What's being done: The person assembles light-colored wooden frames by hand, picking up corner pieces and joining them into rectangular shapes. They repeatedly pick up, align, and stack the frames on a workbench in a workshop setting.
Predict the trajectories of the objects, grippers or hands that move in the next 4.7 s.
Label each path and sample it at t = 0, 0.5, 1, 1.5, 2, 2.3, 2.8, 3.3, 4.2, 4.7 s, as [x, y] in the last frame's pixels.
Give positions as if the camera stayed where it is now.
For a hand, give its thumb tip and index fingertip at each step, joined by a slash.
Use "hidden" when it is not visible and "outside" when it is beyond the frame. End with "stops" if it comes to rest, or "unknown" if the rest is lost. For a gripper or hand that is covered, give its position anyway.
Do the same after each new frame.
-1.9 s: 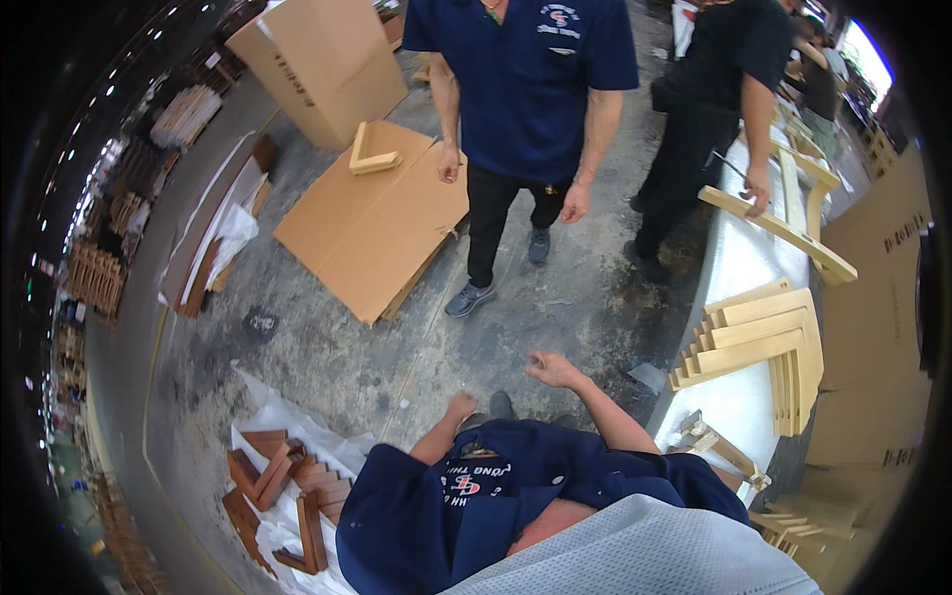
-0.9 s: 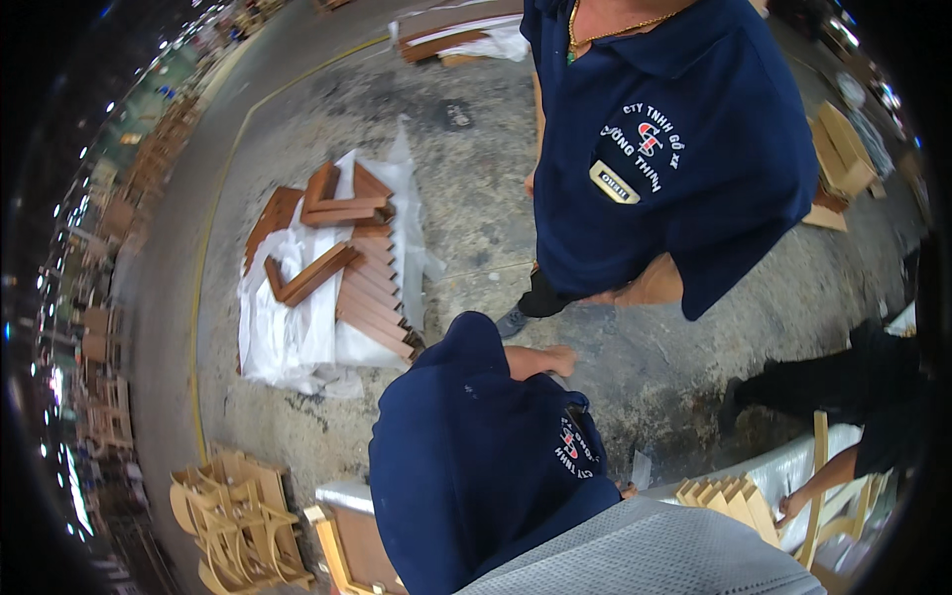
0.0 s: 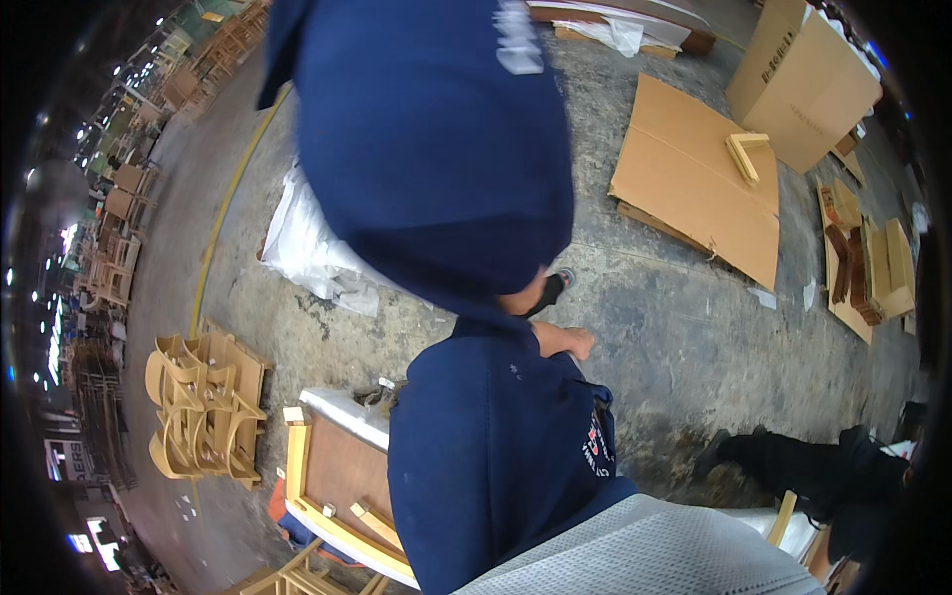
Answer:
left hand: [580, 354]/[581, 349] [581, 356]/[581, 352] [561, 339]/[562, 336] [532, 323]/[529, 322] [512, 334]/[503, 330] [515, 351]/[504, 349] [519, 353]/[506, 357] [516, 355]/[503, 356] [519, 343]/[511, 343] [544, 314]/[539, 313]
right hand: [628, 494]/[633, 497] [642, 499]/[647, 512] [660, 441]/[667, 449] [646, 354]/[651, 356] [622, 312]/[622, 316] [614, 312]/[616, 318] [616, 310]/[619, 314] [612, 307]/[615, 314] [620, 341]/[623, 341] [655, 364]/[655, 369]

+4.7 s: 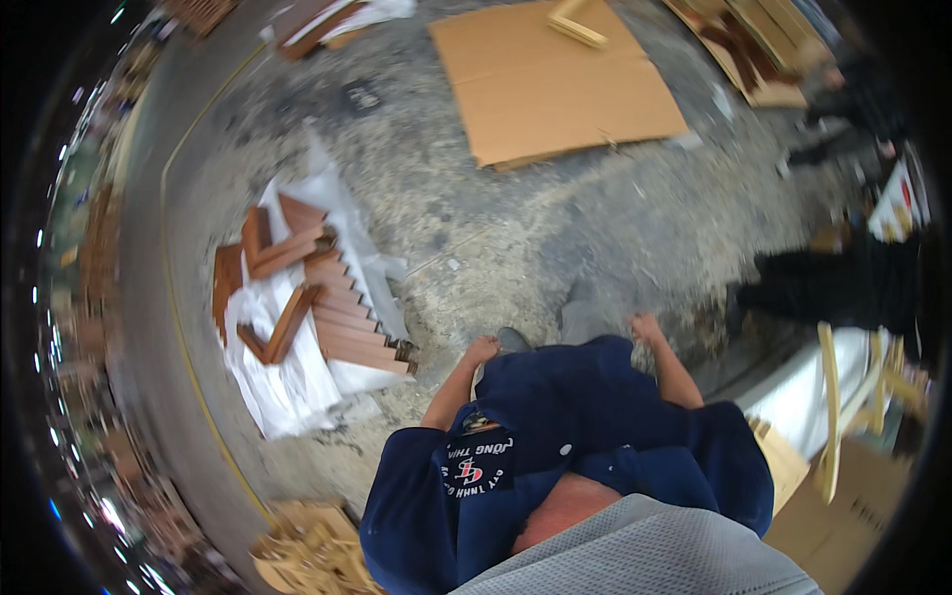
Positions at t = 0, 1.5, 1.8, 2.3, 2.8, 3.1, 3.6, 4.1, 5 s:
light L-shaped wooden frame piece: [570, 21] [570, 21] [570, 21] [570, 21] [570, 21] [570, 21] [583, 15] [592, 16] outside
left hand: [500, 344]/[496, 341] [605, 105]/[600, 109] [642, 107]/[637, 110] [685, 42]/[683, 56] outside outside/[632, 6] outside/[587, 10] [602, 6]/[602, 23] outside
right hand: [627, 318]/[630, 317] [720, 121]/[722, 128] [759, 137]/[760, 146] [752, 83]/[751, 89] outside/[691, 3] outside [581, 3]/[585, 11] [622, 5]/[615, 12] outside/[688, 6]

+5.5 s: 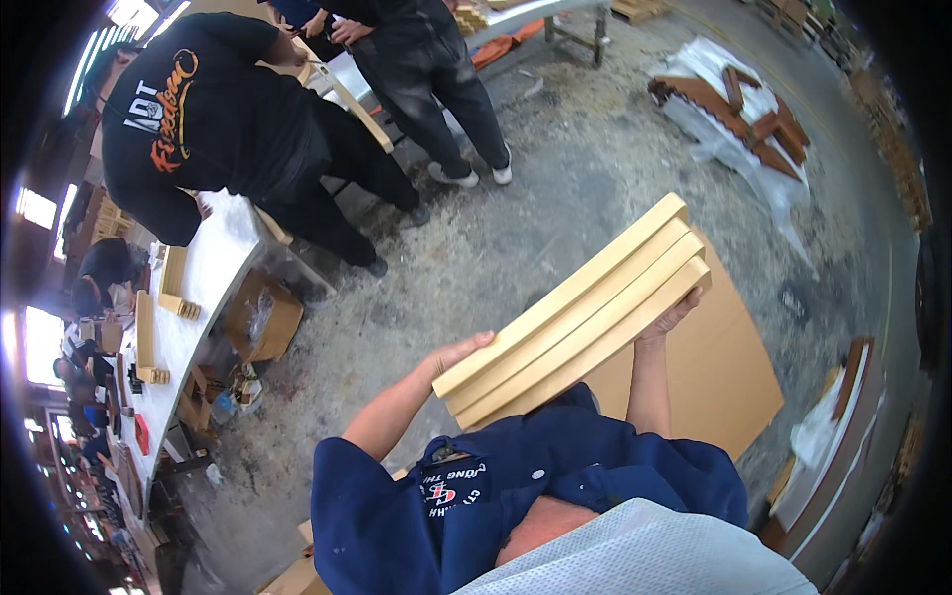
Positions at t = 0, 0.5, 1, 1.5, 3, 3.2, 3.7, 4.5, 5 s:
light L-shaped wooden frame piece: [610, 342] [620, 59] outside outside outside outside outside outside outside
light L-shaped wooden frame piece: [599, 323] [612, 51] outside outside hidden outside outside outside outside
light L-shaped wooden frame piece: [591, 303] [618, 82] [622, 10] [568, 9] hidden hidden hidden [551, 6] [551, 6]
light L-shaped wooden frame piece: [580, 283] [611, 77] [622, 11] [565, 12] hidden hidden hidden [551, 18] [551, 18]
left hand: [495, 335]/[515, 347] [556, 94]/[546, 56] [582, 3]/outside outside outside outside outside outside outside
right hand: [697, 288]/[666, 242] [679, 35]/[660, 25] outside outside outside outside outside outside outside

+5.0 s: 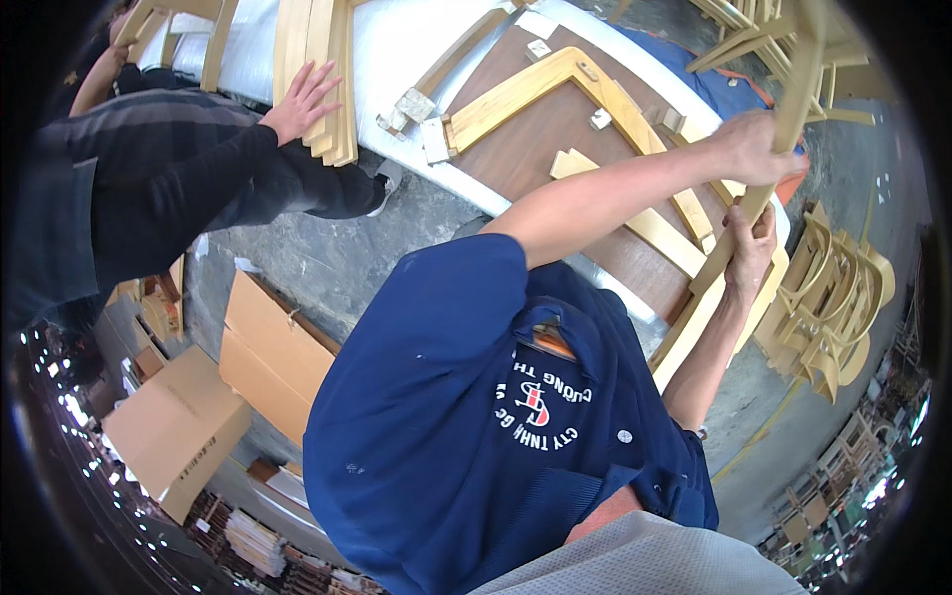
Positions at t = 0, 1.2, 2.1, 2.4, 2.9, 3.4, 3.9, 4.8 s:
light L-shaped wooden frame piece: [729, 186] [729, 186] [729, 186] [729, 186] [729, 186] [736, 207] [742, 212] [740, 255]
light L-shaped wooden frame piece: [771, 164] [612, 96] [619, 108] [623, 116] stops
light L-shaped wooden frame piece: [654, 231] [654, 231] [654, 231] [646, 243] [646, 250] [643, 239] stops
wooden gauge bar with taped end blocks: [454, 59] [454, 59] [454, 59] [454, 59] [454, 59] [454, 59] [454, 59] [465, 35]
left hand: [795, 177]/[782, 144] [526, 113]/[504, 71] [571, 99]/[561, 69] [602, 228]/[624, 197] [616, 241]/[634, 220] [714, 183]/[725, 168] [713, 182]/[720, 170] [450, 67]/[432, 55]
right hand: [733, 212]/[745, 193] [654, 179]/[674, 157] [659, 191]/[692, 170] [677, 299]/[721, 300] [669, 323]/[702, 327] [723, 315]/[738, 326] [753, 302]/[758, 306] [817, 252]/[812, 223]

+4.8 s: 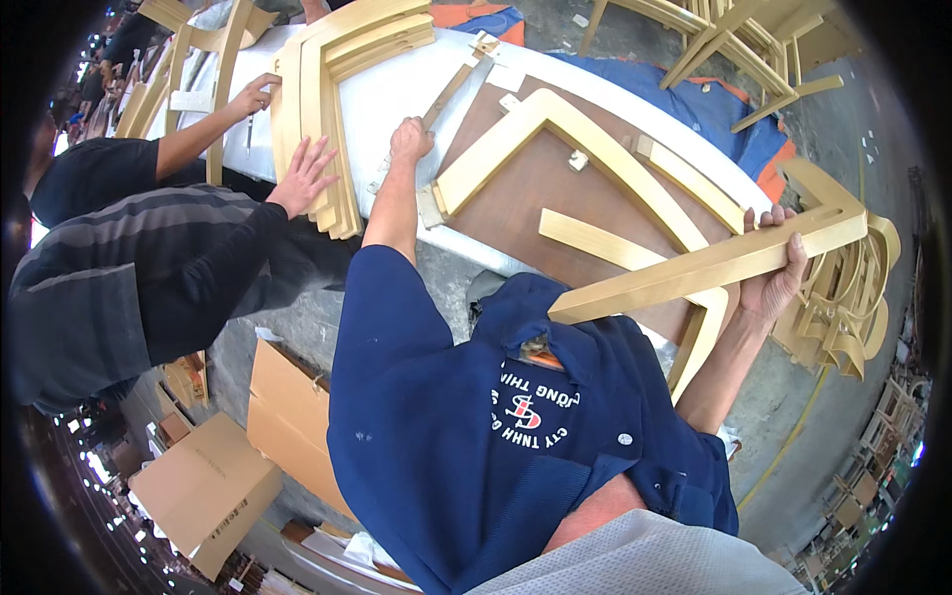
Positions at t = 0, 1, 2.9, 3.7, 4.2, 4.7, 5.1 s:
light L-shaped wooden frame piece: [729, 262] [684, 224] [730, 284] [759, 245] [696, 269] [699, 257] [597, 198]
light L-shaped wooden frame piece: [598, 144] [598, 144] hidden [756, 217] [649, 289] [518, 193] [376, 151]
wooden gauge bar with taped end blocks: [442, 101] [655, 238] [726, 283] [763, 276] [689, 272] [673, 249] [564, 182]
left hand: [434, 134]/[416, 124] [620, 288]/[646, 219] unknown
right hand: [795, 239]/[788, 212] [749, 189]/[737, 143] [816, 254]/[797, 199] [803, 235]/[808, 194] [781, 199]/[761, 175] [746, 193]/[747, 175] [643, 127]/[667, 117]

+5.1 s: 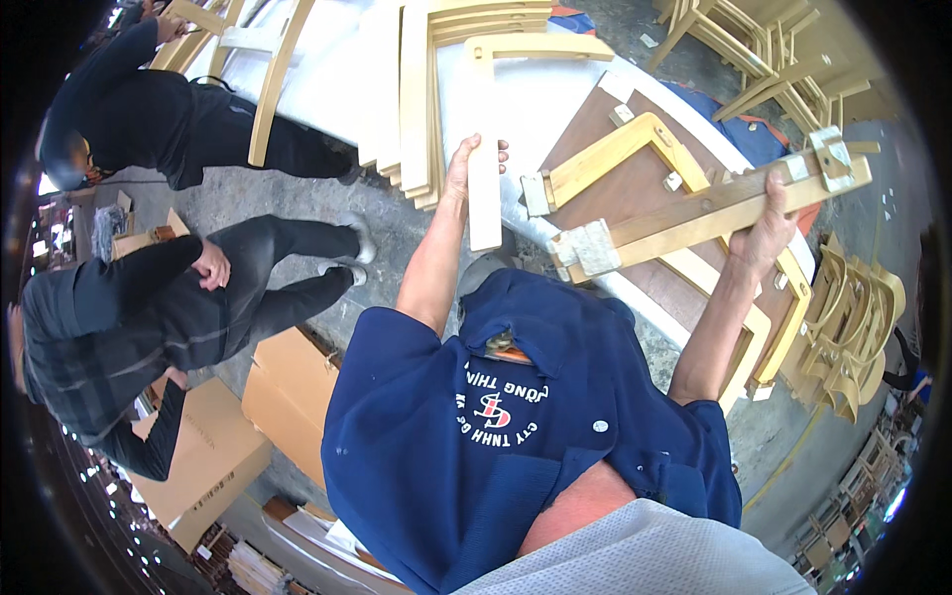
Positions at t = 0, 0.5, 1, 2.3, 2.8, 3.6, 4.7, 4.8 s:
light L-shaped wooden frame piece: [721, 225] [625, 143] [516, 83] [454, 82] stops
light L-shaped wooden frame piece: [482, 126] [463, 97] stops
light L-shaped wooden frame piece: [699, 274] [699, 274] [699, 274] [699, 274] [699, 274] [699, 274] [775, 270] [793, 269]
wooden gauge bar with taped end blocks: [702, 205] [591, 138] [380, 113] [349, 84] [561, 92] [571, 103] [601, 114] [601, 114]
left hand: [480, 136]/[495, 135] [531, 164]/[526, 138] [415, 149]/[392, 127] [395, 152]/[386, 130] [550, 116]/[542, 99] [563, 123]/[547, 108] [667, 224]/[686, 198] [694, 214]/[712, 190]
right hand: [776, 179]/[784, 172] [639, 88]/[656, 88] [502, 50]/[531, 40] [465, 64]/[477, 66] [745, 267]/[768, 266] [728, 343]/[751, 344] [755, 342]/[769, 355] [768, 332]/[781, 346]

